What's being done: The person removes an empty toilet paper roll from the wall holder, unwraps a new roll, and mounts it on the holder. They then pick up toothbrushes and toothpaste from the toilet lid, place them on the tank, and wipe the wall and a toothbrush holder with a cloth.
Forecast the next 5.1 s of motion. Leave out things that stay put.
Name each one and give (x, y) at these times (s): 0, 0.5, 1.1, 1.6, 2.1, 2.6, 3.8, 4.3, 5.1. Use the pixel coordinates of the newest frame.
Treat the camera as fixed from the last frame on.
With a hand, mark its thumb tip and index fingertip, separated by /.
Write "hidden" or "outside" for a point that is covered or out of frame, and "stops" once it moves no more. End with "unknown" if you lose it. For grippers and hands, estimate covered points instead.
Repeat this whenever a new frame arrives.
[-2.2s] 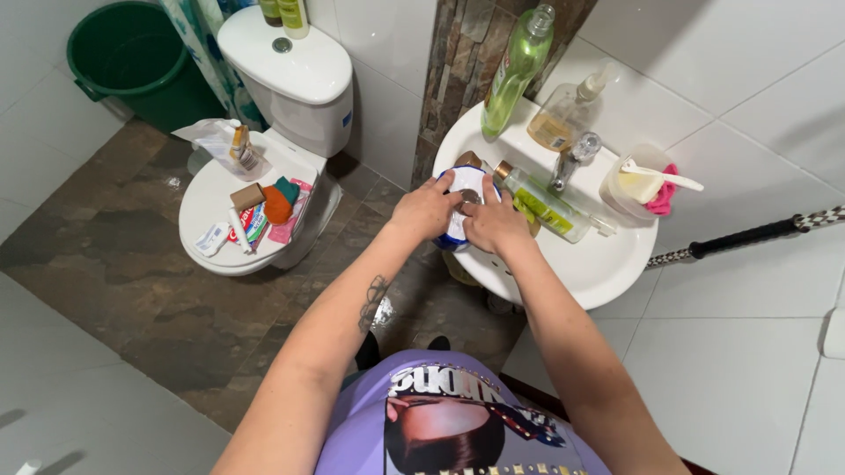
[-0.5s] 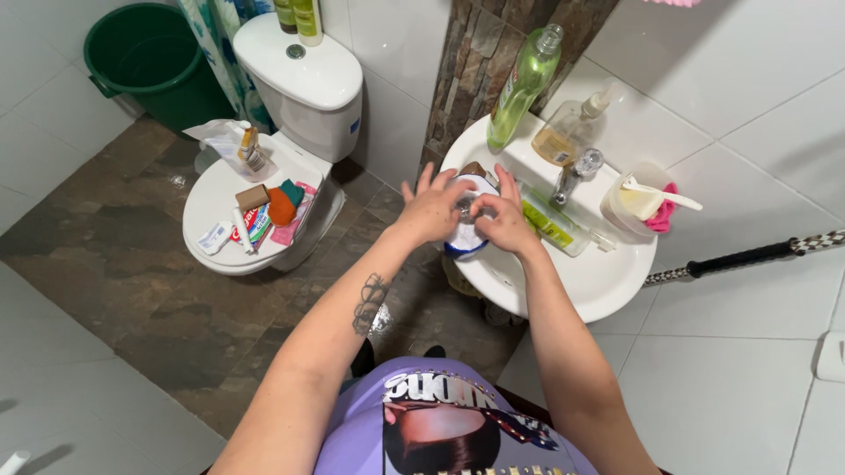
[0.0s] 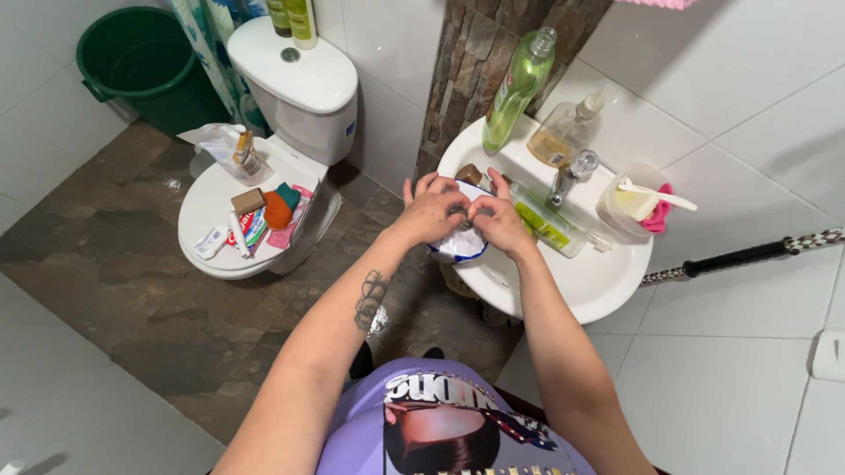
left hand: (462, 219)/(464, 211) (463, 197)/(461, 202) (455, 214)/(455, 196) (460, 226)/(460, 221) (446, 192)/(443, 197) (455, 192)/(458, 177) (460, 202)/(458, 191) (460, 222)/(449, 217) (479, 222)/(472, 216)
right hand: (477, 221)/(467, 215) (452, 232)/(467, 214) (487, 190)/(492, 200) (482, 176)/(496, 196) (491, 194)/(492, 192) (480, 187)/(489, 180) (473, 213)/(467, 194) (505, 197)/(492, 179) (488, 190)/(492, 179)

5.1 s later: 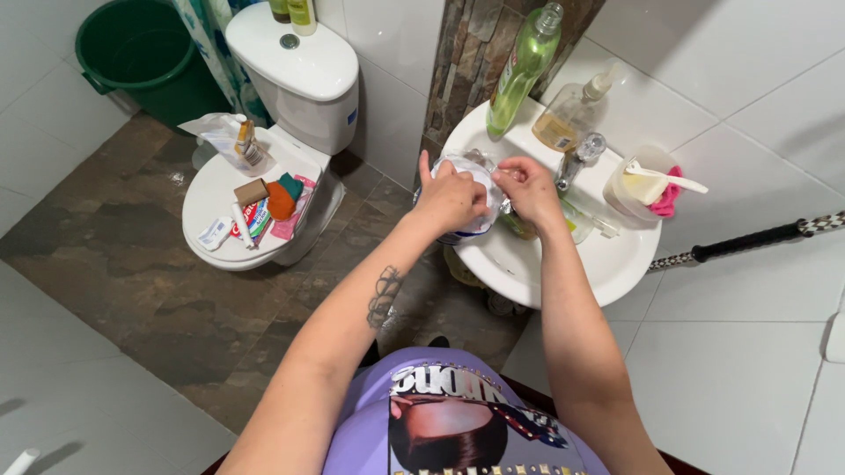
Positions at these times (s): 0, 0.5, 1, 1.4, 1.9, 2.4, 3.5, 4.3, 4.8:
white toilet paper roll: (473, 195) (467, 192) (470, 192) (473, 197) (474, 202) (464, 218) (462, 205) (452, 165) (458, 156)
blue and clear plastic wrapper: (474, 207) (472, 206) (476, 197) (479, 200) (478, 206) (460, 227) (455, 206) (452, 165) (458, 156)
left hand: (487, 210)/(480, 204) (483, 211)/(476, 209) (491, 223)/(483, 217) (475, 241)/(463, 229) (478, 232)/(476, 220) (480, 188)/(477, 177) (436, 171)/(443, 191) (427, 128)/(430, 131) (442, 131)/(435, 126)
right hand: (497, 177)/(502, 167) (488, 186)/(497, 192) (505, 178)/(510, 183) (510, 175)/(518, 176) (501, 161)/(525, 140) (477, 214)/(468, 189) (454, 195)/(477, 189) (473, 148)/(463, 165) (498, 135)/(462, 149)

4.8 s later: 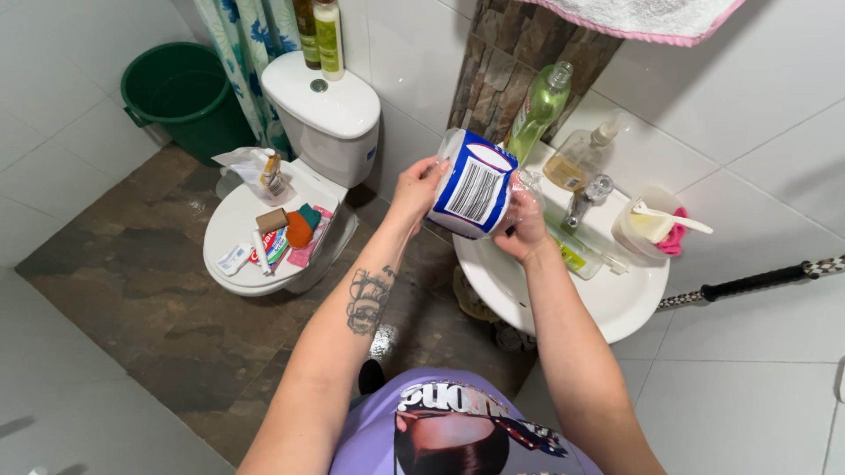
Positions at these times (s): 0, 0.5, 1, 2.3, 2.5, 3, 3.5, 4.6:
white toilet paper roll: (473, 185) (475, 187) (473, 192) (467, 181) (461, 179) (463, 184) (463, 176) (471, 168)
blue and clear plastic wrapper: (473, 185) (476, 187) (477, 192) (467, 181) (461, 179) (461, 182) (461, 176) (465, 165)
left hand: (458, 162)/(450, 159) (436, 164)/(439, 168) (446, 161)/(438, 178) (445, 140)/(428, 171) (438, 133)/(429, 165) (447, 145)/(445, 164) (444, 131)/(455, 147) (437, 126)/(437, 137)
right hand: (510, 165)/(477, 178) (517, 162)/(477, 173) (515, 168)/(478, 175) (525, 137)/(459, 169) (522, 151)/(459, 158) (502, 156)/(471, 171) (515, 151)/(471, 150) (461, 214)/(470, 179)

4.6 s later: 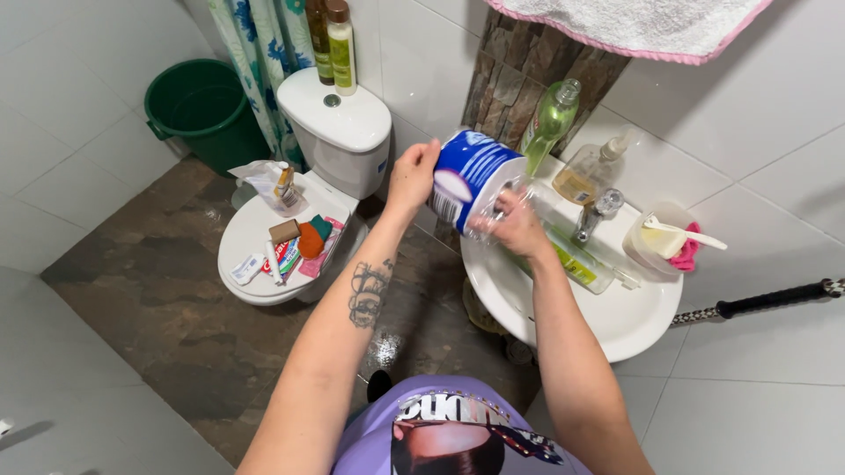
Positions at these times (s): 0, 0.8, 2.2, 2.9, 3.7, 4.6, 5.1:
white toilet paper roll: (475, 182) (476, 180) (494, 243) (495, 246) (500, 257) (493, 251) (477, 237)
blue and clear plastic wrapper: (470, 179) (469, 176) (493, 248) (487, 257) (498, 267) (492, 262) (474, 245)
left hand: (442, 142)/(442, 152) (434, 138)/(436, 153) (503, 243)/(494, 224) (472, 202)/(475, 198) (492, 262)/(490, 259) (461, 209)/(466, 221) (493, 228)/(494, 206)
right hand: (466, 228)/(474, 193) (483, 187)/(485, 184) (459, 265)/(484, 249) (517, 233)/(532, 209) (542, 194)/(541, 195) (523, 225)/(510, 230) (507, 219)/(501, 219)

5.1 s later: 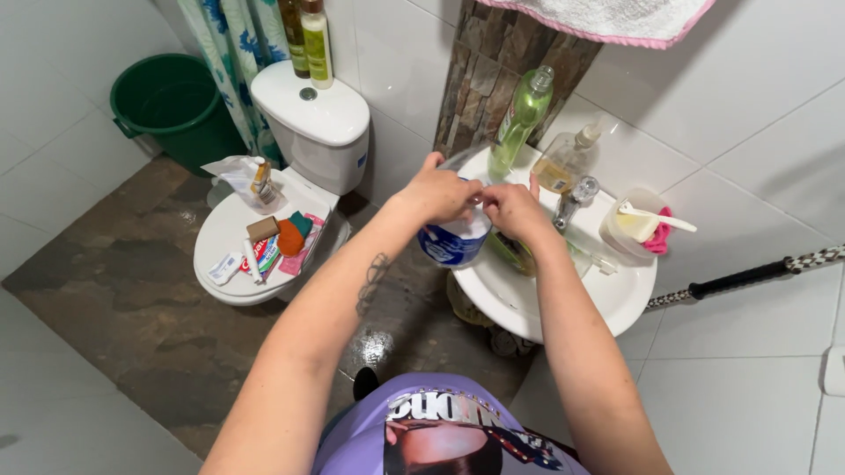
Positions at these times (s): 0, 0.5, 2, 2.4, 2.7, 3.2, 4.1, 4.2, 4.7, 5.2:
white toilet paper roll: (457, 227) (461, 223) (467, 232) (470, 239) (467, 238) (467, 235) (465, 231) (467, 229) (465, 215) (455, 204)
blue and clear plastic wrapper: (454, 235) (460, 236) (460, 243) (464, 253) (462, 252) (461, 252) (458, 241) (457, 238) (457, 219) (445, 204)
left hand: (473, 217)/(474, 195) (436, 214)/(437, 218) (459, 216)/(463, 215) (453, 238)/(463, 231) (453, 240)/(460, 233) (454, 249)/(455, 238) (449, 181)/(445, 178) (448, 201)/(446, 205) (436, 175)/(440, 201) (422, 168)/(425, 173)
right hand: (486, 209)/(481, 209) (494, 203)/(491, 213) (479, 213)/(469, 215) (477, 241)/(479, 181) (469, 233)/(475, 209) (478, 215)/(482, 205) (459, 202)/(467, 210) (455, 207)/(475, 208) (464, 195)/(481, 204) (443, 183)/(449, 187)

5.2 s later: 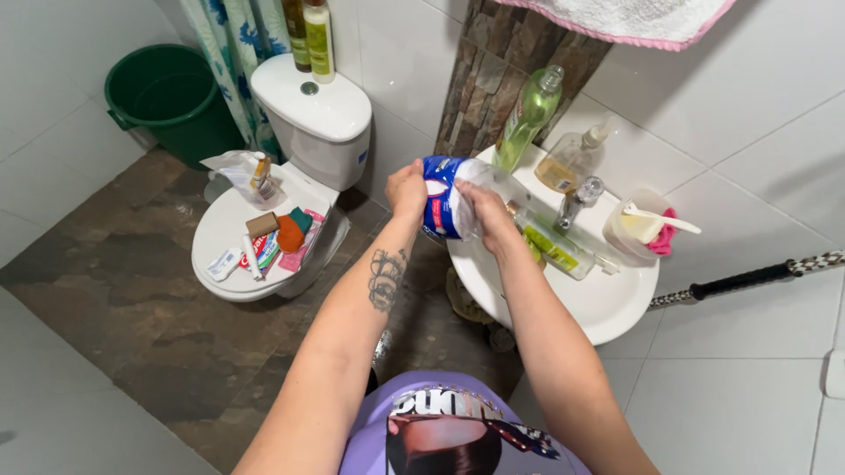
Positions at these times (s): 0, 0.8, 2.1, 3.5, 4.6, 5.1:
white toilet paper roll: (456, 198) (448, 195) (464, 188) (345, 271) (404, 283) (453, 316)
blue and clear plastic wrapper: (445, 198) (436, 192) (374, 182) (303, 252) (362, 244) (418, 293)
left hand: (422, 162)/(424, 167) (414, 143)/(423, 161) (332, 136)/(326, 152) (288, 278)/(285, 263) (357, 272)/(344, 259) (413, 301)/(406, 298)
right hand: (445, 177)/(449, 181) (451, 184)/(443, 187) (510, 166)/(476, 165) (346, 248)/(359, 258) (418, 274)/(414, 275) (450, 312)/(459, 318)

